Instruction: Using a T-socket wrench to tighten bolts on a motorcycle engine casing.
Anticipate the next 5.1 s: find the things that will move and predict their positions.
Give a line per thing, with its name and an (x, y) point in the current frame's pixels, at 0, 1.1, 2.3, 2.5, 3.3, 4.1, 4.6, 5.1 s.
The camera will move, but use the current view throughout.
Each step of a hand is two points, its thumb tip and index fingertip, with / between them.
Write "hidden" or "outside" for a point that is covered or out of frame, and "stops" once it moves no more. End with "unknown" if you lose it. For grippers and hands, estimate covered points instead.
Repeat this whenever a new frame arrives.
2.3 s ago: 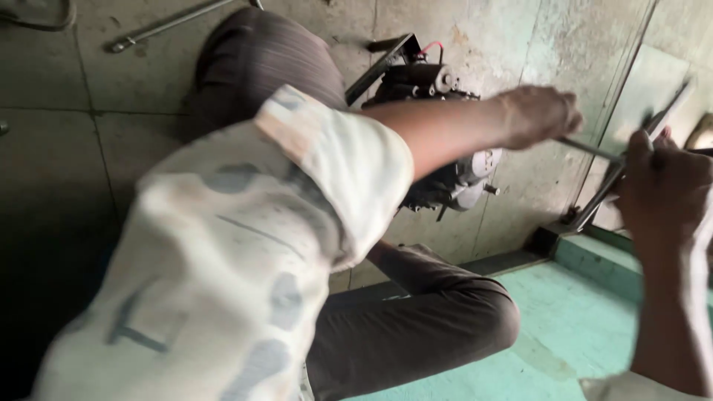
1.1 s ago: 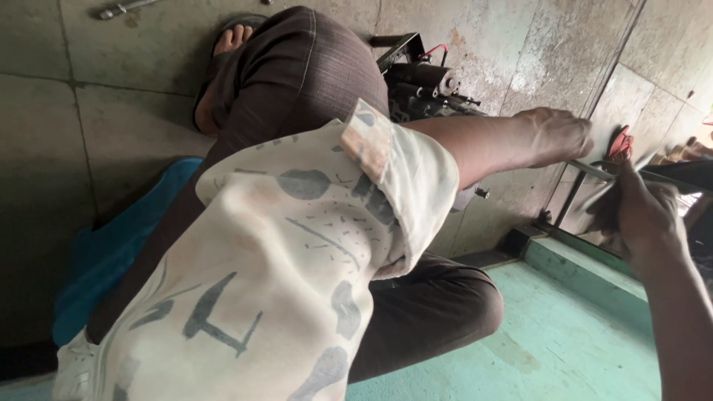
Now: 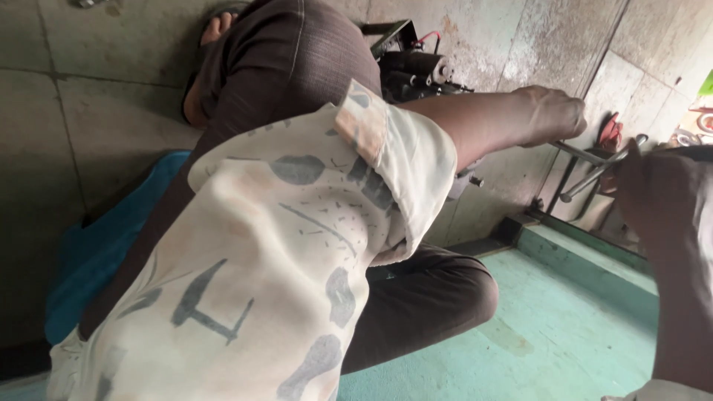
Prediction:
metal T-handle socket wrench: (582, 155) (584, 148) (587, 149) (579, 152) (578, 145) (573, 155) (570, 153) (564, 146)
left hand: (575, 119)/(561, 121) (553, 124)/(551, 121) (559, 131)/(556, 127) (567, 123)/(558, 120) (561, 123)/(542, 126) (533, 133)/(533, 130) (532, 137)/(537, 138) (534, 133)/(534, 140)
right hand: (638, 159)/(623, 178) (607, 169)/(616, 170) (604, 166)/(611, 142) (614, 144)/(608, 168) (610, 159)/(617, 179) (624, 151)/(613, 189) (593, 161)/(601, 182) (599, 138)/(578, 156)

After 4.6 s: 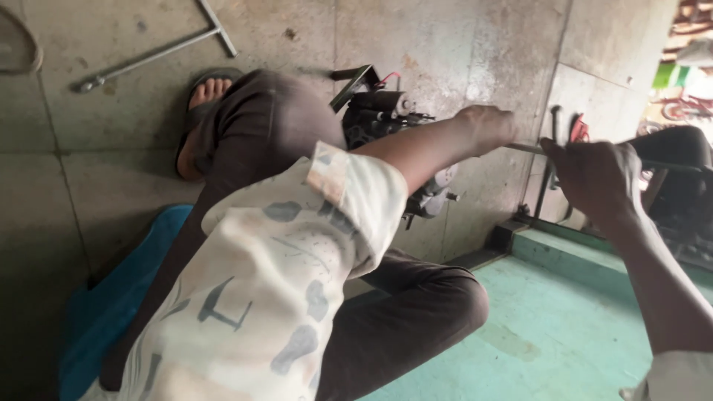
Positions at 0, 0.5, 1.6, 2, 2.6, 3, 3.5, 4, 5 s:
metal T-handle socket wrench: (528, 148) (523, 142) (502, 161) (509, 165) (501, 159) (513, 210) (489, 228) (485, 227) (499, 200)
left hand: (494, 138)/(498, 138) (495, 134)/(498, 140) (476, 156)/(477, 154) (474, 154)/(478, 156) (476, 170)/(492, 163) (483, 201)/(485, 210) (464, 219)/(462, 219) (457, 216)/(465, 212) (472, 202)/(465, 209)
right hand: (546, 153)/(560, 171) (548, 131)/(535, 149) (532, 177)/(523, 161) (533, 179)/(524, 162) (528, 140)/(527, 169) (541, 227)/(538, 218) (509, 243)/(501, 225) (509, 246)/(499, 223) (544, 193)/(526, 207)

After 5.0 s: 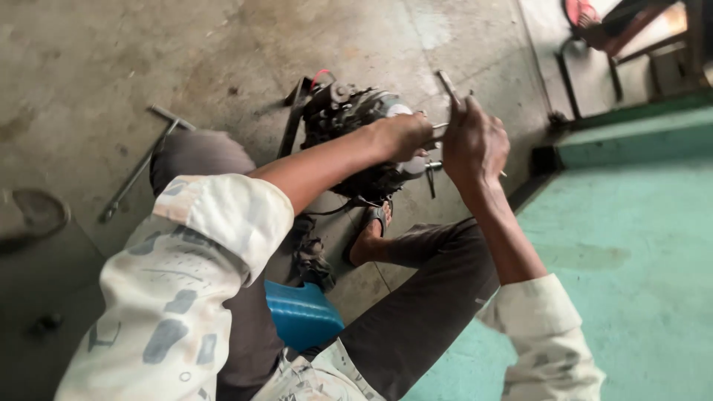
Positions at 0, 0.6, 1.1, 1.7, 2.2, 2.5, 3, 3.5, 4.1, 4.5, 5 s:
metal T-handle socket wrench: (438, 134) (443, 184) (443, 188) (444, 169) (436, 184) (433, 180) (447, 184) (457, 198) (452, 193) stops
left hand: (426, 148)/(426, 158) (434, 189)/(434, 189) (424, 188)/(430, 189) (435, 185)/(432, 179) (427, 193)/(428, 184) (426, 192)/(422, 182) (432, 178)/(432, 180) (446, 200)/(443, 193) (442, 199)/(438, 190) (440, 188)/(439, 190) (443, 196)/(444, 192)
right hand: (454, 106)/(454, 126) (456, 189)/(451, 182) (458, 192)/(451, 184) (459, 167)/(453, 169) (444, 190)/(441, 180) (433, 186)/(437, 179) (466, 189)/(449, 179) (471, 201)/(459, 190) (471, 197)/(453, 186) (470, 193)/(455, 186) (453, 195)/(451, 185)

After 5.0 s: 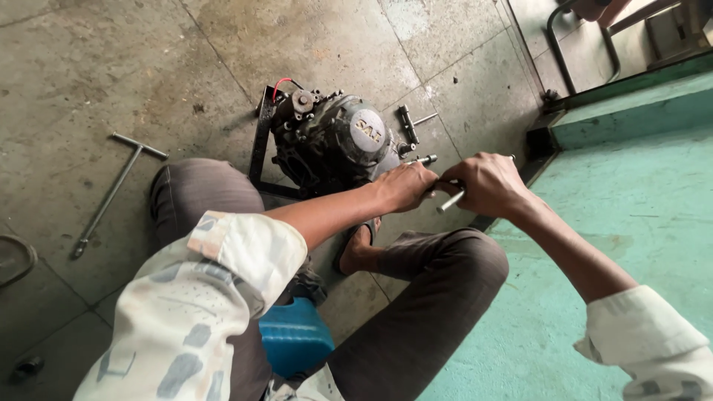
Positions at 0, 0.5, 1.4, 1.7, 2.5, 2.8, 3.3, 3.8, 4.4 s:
metal T-handle socket wrench: (440, 189) (453, 186) (412, 68) (411, 70) (416, 75) (421, 76) (418, 61) stops
left hand: (436, 194)/(437, 190) (436, 181)/(449, 184) (404, 90)/(392, 84) (407, 88)/(392, 85) (398, 84)/(399, 88) (410, 88)/(404, 80) (409, 80)/(410, 72) (411, 75)/(400, 75) (411, 78)/(402, 75)
right hand: (446, 193)/(444, 183) (481, 191)/(456, 180) (427, 47)/(435, 50) (427, 49)/(433, 52) (435, 30)/(441, 62) (436, 35)/(443, 71) (430, 58)/(437, 62) (431, 54)/(437, 56) (432, 51)/(437, 58)

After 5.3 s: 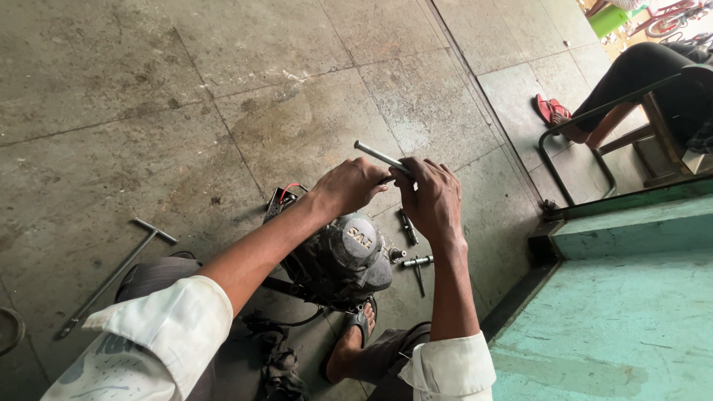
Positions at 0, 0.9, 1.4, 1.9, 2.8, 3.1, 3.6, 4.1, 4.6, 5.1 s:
metal T-handle socket wrench: (388, 178) (392, 178) (394, 173) (380, 171) (376, 174) (373, 177) (365, 179) (369, 178) (366, 176) (373, 177)
left hand: (383, 185)/(379, 186) (379, 186)/(372, 187) (377, 177)/(370, 185) (368, 176)/(374, 181) (349, 188)/(372, 182) (343, 181)/(353, 185) (362, 182)/(358, 181) (353, 170)/(351, 174) (370, 187)/(371, 173) (366, 183)/(369, 146)
right hand: (394, 172)/(400, 168) (406, 157)/(413, 174) (478, 152)/(456, 153) (379, 172)/(377, 155) (373, 176)/(378, 166) (374, 176)/(376, 170) (373, 177)/(376, 171) (364, 170)/(376, 178) (365, 175)/(371, 173) (373, 176)/(371, 168)

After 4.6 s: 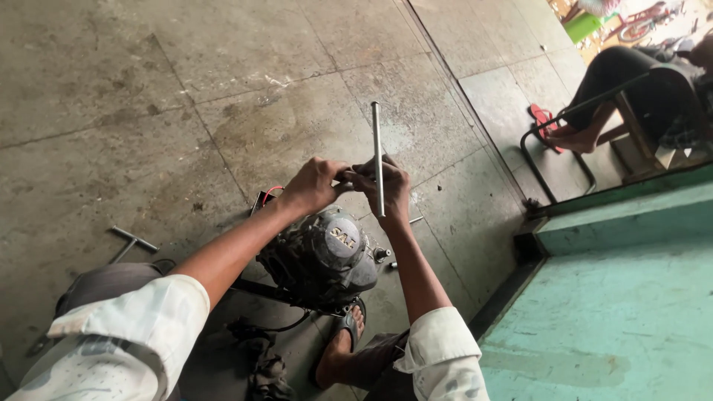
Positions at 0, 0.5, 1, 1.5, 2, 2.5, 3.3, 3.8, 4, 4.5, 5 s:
metal T-handle socket wrench: (351, 175) (357, 176) (350, 179) (362, 181) (368, 186) (362, 188) (369, 208) (372, 206) (365, 210) (375, 202) (397, 194)
left hand: (355, 185)/(355, 172) (350, 182)/(354, 146) (343, 185)/(350, 146) (349, 192)/(357, 174) (335, 197)/(341, 198) (345, 197)/(350, 196) (363, 206)/(364, 209) (352, 209)/(358, 202) (358, 209)/(363, 203) (359, 207)/(363, 205) (371, 198)/(378, 201)
right hand: (349, 173)/(356, 172) (357, 175)/(356, 167) (369, 167)/(405, 133) (377, 156)/(393, 175) (367, 190)/(345, 173) (364, 168)/(379, 184) (373, 211)/(356, 193) (380, 194)/(398, 215) (365, 225)/(347, 205) (381, 171)/(377, 141) (404, 181)/(425, 205)

